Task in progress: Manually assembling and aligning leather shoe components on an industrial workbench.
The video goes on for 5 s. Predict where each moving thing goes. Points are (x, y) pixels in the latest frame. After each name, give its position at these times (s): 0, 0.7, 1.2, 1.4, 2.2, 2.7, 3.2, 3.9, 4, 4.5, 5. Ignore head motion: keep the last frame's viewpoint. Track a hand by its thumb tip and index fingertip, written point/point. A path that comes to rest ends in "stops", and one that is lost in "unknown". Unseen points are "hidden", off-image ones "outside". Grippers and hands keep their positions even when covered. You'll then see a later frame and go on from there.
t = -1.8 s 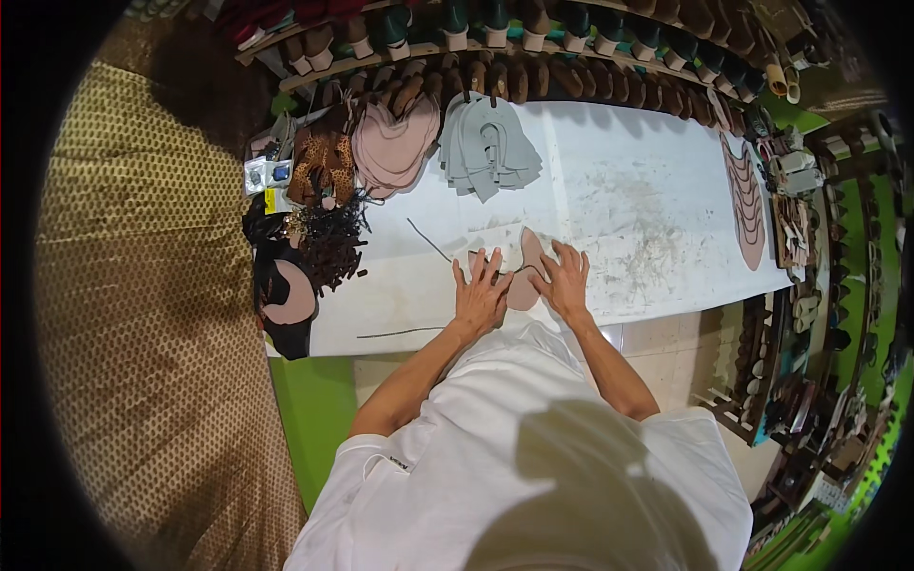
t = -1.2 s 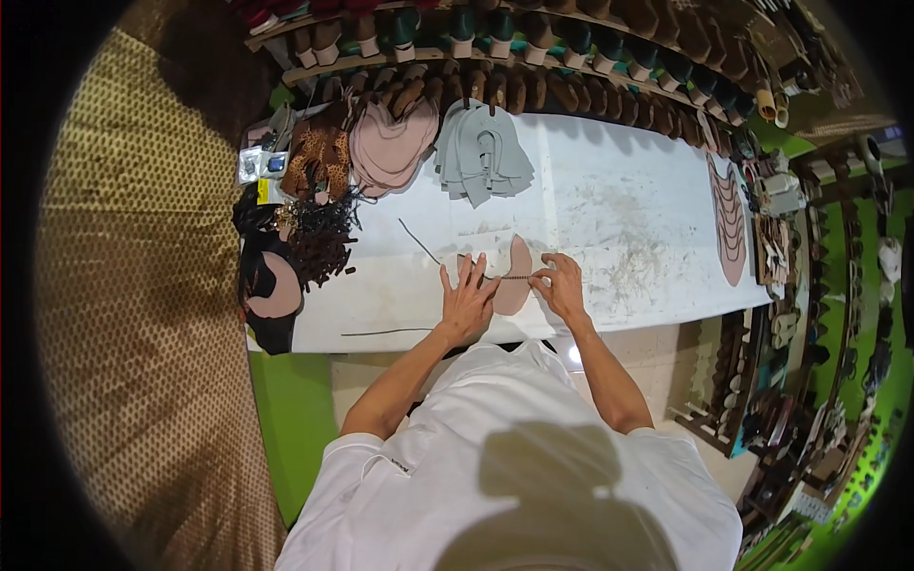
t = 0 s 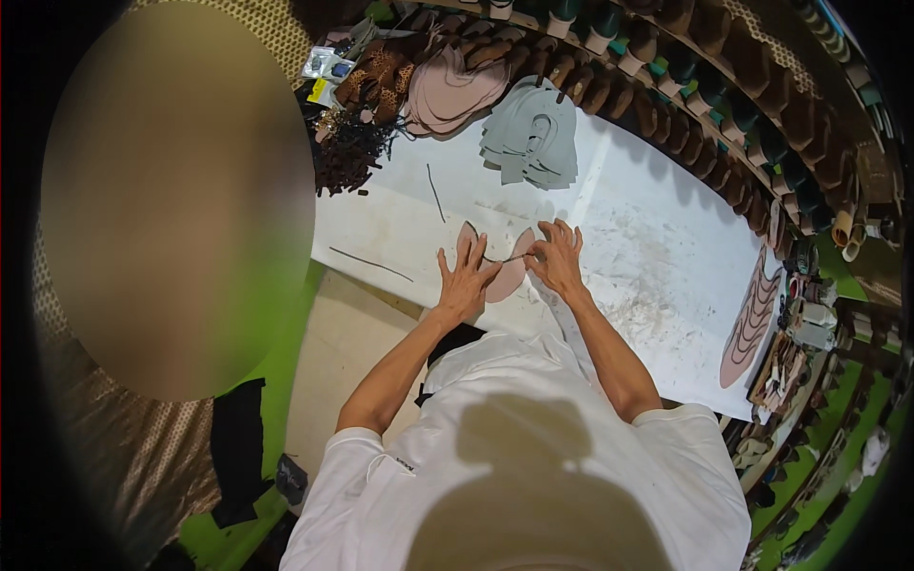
pink U-shaped leather shoe upper: (497, 283) (502, 282) (505, 283) (507, 282) (508, 282) (509, 282) (511, 279) (515, 274) stops
thin black trim strip: (496, 261) (502, 262) (507, 260) (509, 259) (513, 256) (514, 254) (517, 250) stops
left hand: (484, 281)/(499, 267) (490, 288)/(506, 265) (494, 285)/(506, 263) (495, 287)/(508, 263) (495, 284)/(511, 262) (496, 282)/(511, 261) (495, 281)/(514, 253) (503, 272)/(514, 253) stops
right hand: (529, 262)/(533, 256) (528, 256)/(533, 251) (527, 254)/(530, 249) (527, 253)/(528, 247) (523, 250)/(524, 244) (523, 249)/(525, 243) (524, 247)/(525, 242) (536, 249)/(536, 244) (535, 250)/(536, 246) (535, 247)/(540, 245) (531, 236)/(533, 231)

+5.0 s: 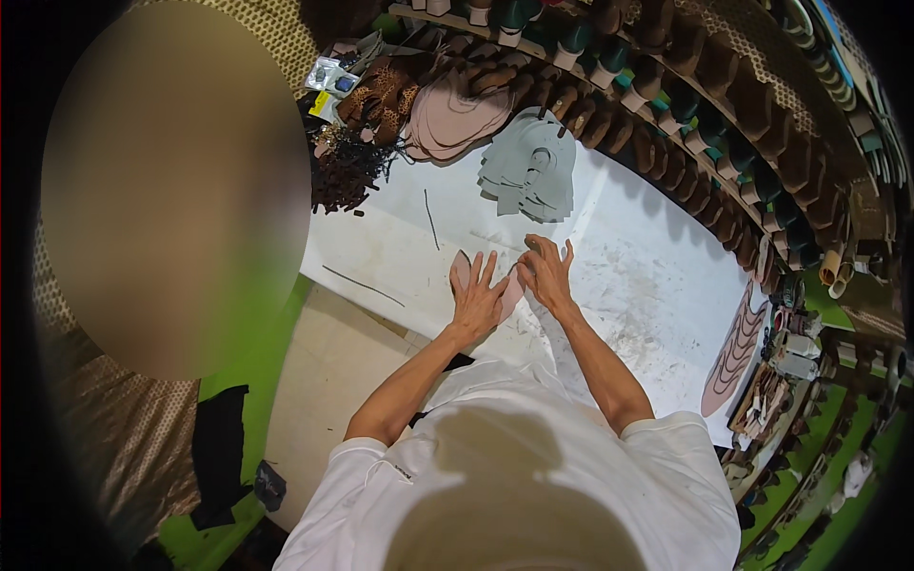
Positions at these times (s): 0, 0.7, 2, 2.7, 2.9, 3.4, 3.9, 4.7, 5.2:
pink U-shaped leather shoe upper: (507, 300) (507, 303) (509, 294) (488, 311) (485, 311) (483, 312) (483, 312) (548, 378) (631, 451)
thin black trim strip: (508, 274) (508, 274) (509, 269) (489, 292) (485, 293) (486, 294) (486, 296) (549, 363) (637, 443)
left hand: (496, 299)/(508, 278) (500, 299)/(509, 276) (499, 301)/(512, 270) (469, 309)/(475, 286) (471, 308)/(476, 285) (467, 301)/(453, 268) (453, 281)/(447, 278) (501, 341)/(493, 333) (601, 415)/(594, 405)
right hand: (523, 267)/(525, 262) (519, 274)/(520, 270) (521, 263)/(531, 255) (516, 300)/(506, 282) (508, 302)/(500, 285) (507, 298)/(509, 284) (517, 290)/(520, 288) (573, 343)/(575, 340) (651, 429)/(653, 423)

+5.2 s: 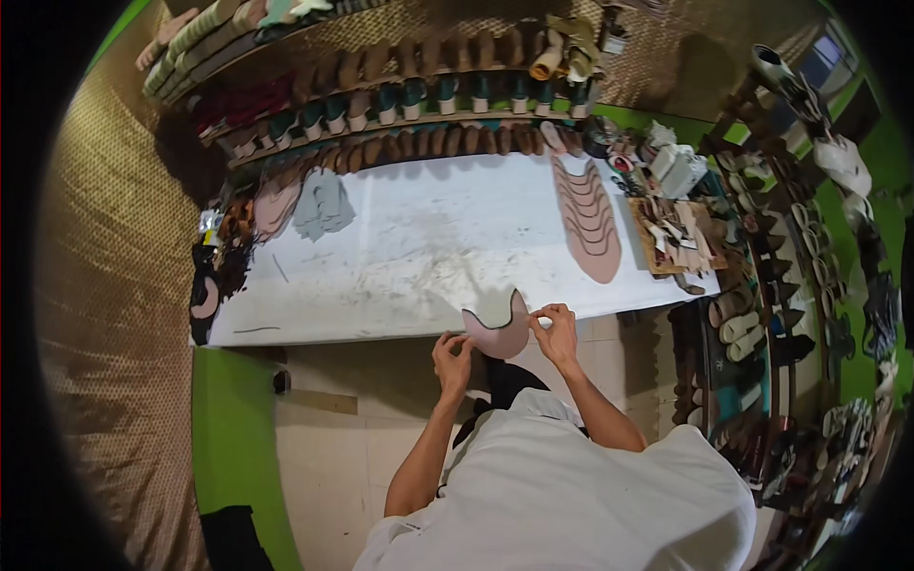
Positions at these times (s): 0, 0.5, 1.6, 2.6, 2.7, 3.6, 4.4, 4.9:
pink U-shaped leather shoe upper: (498, 341) (591, 311) (601, 284) stops
thin black trim strip: (496, 328) (592, 298) (598, 271) (605, 268) stops
pink U-shaped leather shoe upper: hidden hidden hidden hidden hidden hidden (251, 203) (234, 180)
left hand: (471, 340)/(467, 339) (554, 304)/(549, 302) (559, 281)/(555, 282) (445, 322)/(433, 314) (417, 331)/(404, 324) (293, 336)/(284, 326) (275, 271)/(275, 260) (289, 242)/(292, 228)
right hand: (529, 320)/(533, 317) (616, 298)/(615, 300) (616, 267)/(616, 271) (479, 285)/(482, 281) (447, 293)/(451, 290) (306, 256)/(309, 251) (285, 228)/(286, 225) (276, 186)/(277, 183)

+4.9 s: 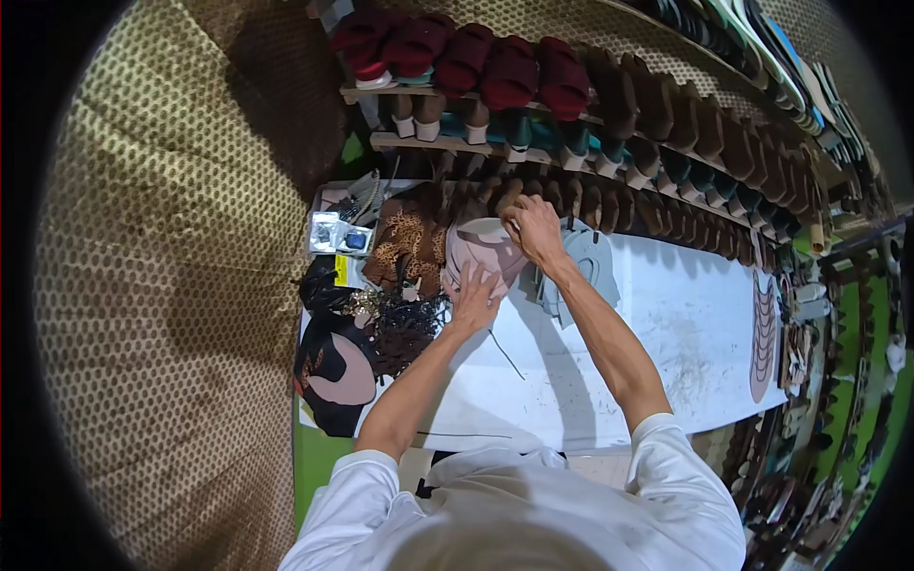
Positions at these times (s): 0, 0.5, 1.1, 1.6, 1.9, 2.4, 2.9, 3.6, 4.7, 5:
pink U-shaped leather shoe upper: (496, 233) (556, 305) (581, 388) stops
pink leather shoe upper with white underside: hidden (490, 276) (509, 303) (497, 302) (485, 264) (497, 258) (488, 262) stops
thin black trim strip: (468, 435) (468, 435) (468, 435) (468, 435) (468, 435) (468, 435) (468, 435) (468, 435) (517, 402) (576, 363)
thin black trim strip: (506, 355) (506, 355) (506, 355) (506, 355) (506, 355) (496, 331) (488, 308) (458, 315) stops
left hand: (495, 300)/(495, 277) (500, 355)/(503, 340) (485, 336)/(482, 318) (477, 307)/(471, 288) (484, 297)/(482, 281) (499, 242)/(495, 235) (465, 308)/(468, 287) (436, 338)/(433, 322) (474, 406)/(470, 402) (531, 379)/(531, 367)
right hand: (508, 226)/(506, 219) (577, 324)/(575, 315) (600, 398)/(598, 391) (519, 315)/(517, 305) (500, 285)/(500, 278) (521, 233)/(525, 223) (494, 309)/(507, 307) (462, 327)/(480, 327) (553, 400)/(557, 400) (610, 378)/(608, 369)

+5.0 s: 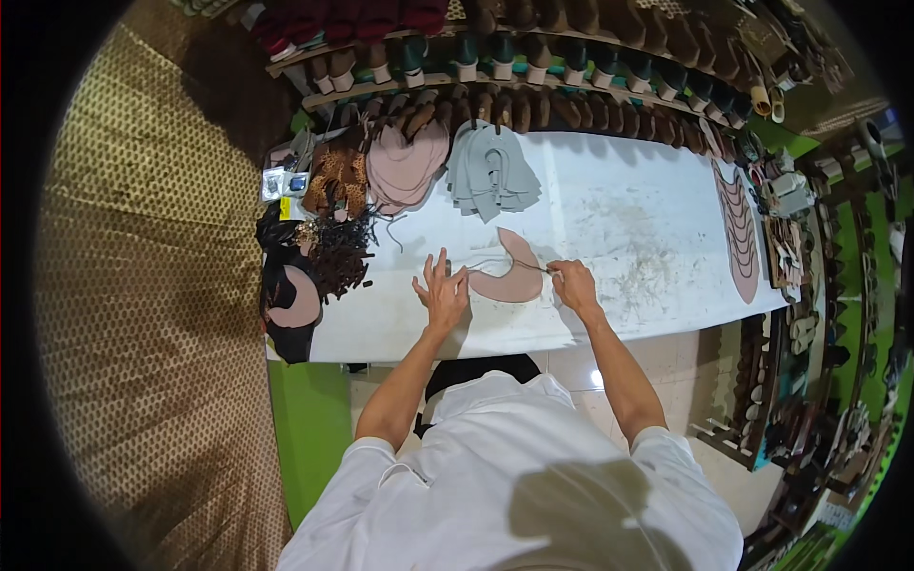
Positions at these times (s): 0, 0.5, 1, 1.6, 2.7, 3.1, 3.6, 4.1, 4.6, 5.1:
pink U-shaped leather shoe upper: (518, 283) (518, 282) (521, 285) (522, 309) (513, 314) (509, 312) (503, 310) stops
thin black trim strip: (507, 258) (514, 262) (519, 275) (532, 293) (512, 297) (501, 289) (545, 303) (545, 304) (545, 303) (498, 284)
left hand: (467, 283)/(466, 272) (521, 311)/(518, 296) (516, 320)/(516, 312) (523, 332)/(526, 325) (472, 301)/(475, 286) (468, 297)/(475, 284) (467, 300)/(478, 285) (466, 301)/(477, 285) (468, 297)/(480, 278) (471, 296)/(481, 279)
right hand: (554, 275)/(551, 267) (531, 275)/(541, 274) (542, 294)/(552, 298) (563, 304)/(571, 303) (520, 310)/(517, 304) (501, 290)/(504, 287) (487, 281)/(489, 278) (487, 280)/(488, 277) (488, 279)/(488, 276) (503, 288)/(504, 282)

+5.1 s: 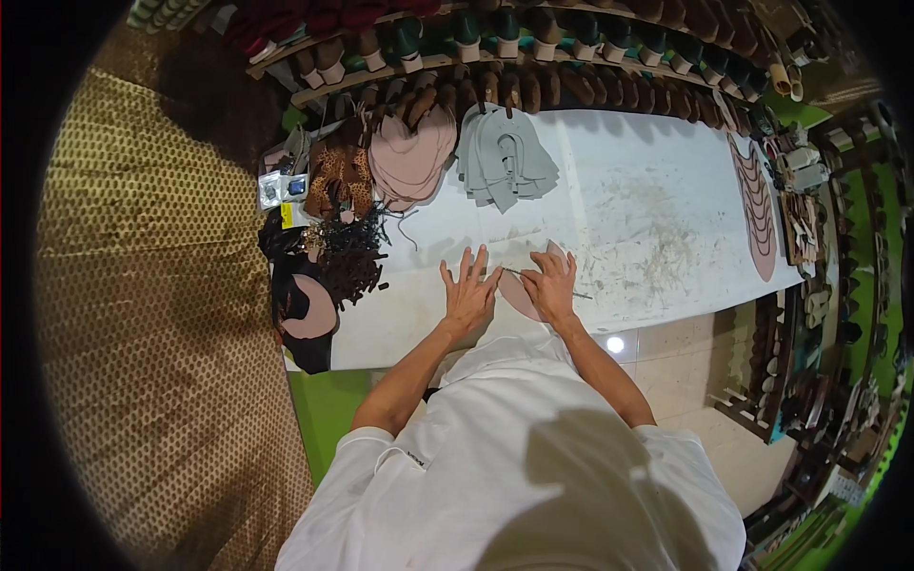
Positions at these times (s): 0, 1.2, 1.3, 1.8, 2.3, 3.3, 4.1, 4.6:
left hand: (492, 289)/(501, 270) (492, 285)/(502, 267) (493, 287)/(503, 269) (496, 289)/(504, 270) (497, 290)/(508, 274) (505, 295)/(510, 277) (504, 299)/(517, 282) (514, 302)/(521, 284)
right hand: (525, 279)/(525, 272) (522, 283)/(526, 282) (522, 283)/(526, 282) (520, 284)/(525, 284) (520, 284)/(524, 282) (531, 286)/(535, 287) stops

